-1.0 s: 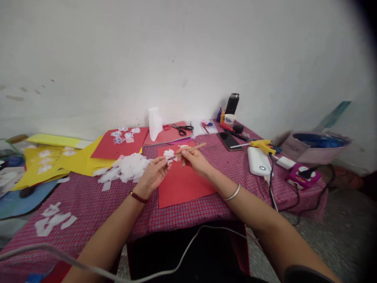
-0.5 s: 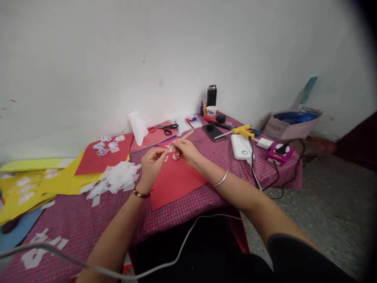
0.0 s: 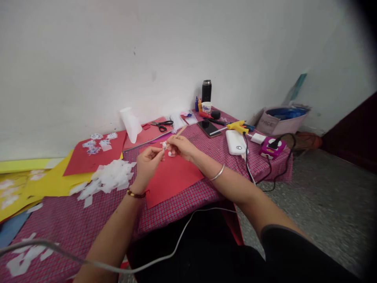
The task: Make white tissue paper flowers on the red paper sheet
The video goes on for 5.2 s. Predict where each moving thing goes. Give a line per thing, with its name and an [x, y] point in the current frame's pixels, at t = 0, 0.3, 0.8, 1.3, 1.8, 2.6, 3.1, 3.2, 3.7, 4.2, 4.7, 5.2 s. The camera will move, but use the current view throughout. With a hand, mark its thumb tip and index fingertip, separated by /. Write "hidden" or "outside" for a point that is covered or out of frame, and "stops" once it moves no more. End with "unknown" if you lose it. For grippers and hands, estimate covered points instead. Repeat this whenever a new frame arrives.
thin wooden stick: [177, 134] [180, 135] [178, 143] [175, 142] [176, 145] [179, 136] [176, 139] [177, 138] [176, 139] [171, 138] [176, 136] [174, 142]
small white tissue paper piece: [165, 146] [174, 151] [172, 152] [172, 152] hidden hidden hidden hidden hidden hidden hidden hidden
small white tissue paper piece: [160, 155] [160, 155] [160, 155] [160, 155] [159, 155] [158, 154] [158, 154] [159, 155] [158, 152] [159, 152] [173, 152] [171, 153]
left hand: [164, 152]/[163, 151] [167, 162]/[168, 156] [170, 167]/[173, 164] [172, 170]/[175, 166] [158, 162]/[160, 164] [161, 155]/[159, 156] [162, 158]/[161, 157] [161, 159]/[161, 157] [159, 154]/[158, 154] [159, 154]/[160, 154] [169, 164]/[171, 159] [170, 168]/[172, 164]
right hand: [166, 140]/[167, 144] [175, 144]/[175, 146] [176, 145]/[175, 149] [174, 146]/[174, 149] [171, 153]/[172, 155] [167, 141]/[168, 142] [164, 145]/[166, 146] [165, 144]/[166, 145] [163, 144]/[164, 146] [162, 147]/[160, 146] [172, 145]/[174, 149] [171, 148]/[171, 152]

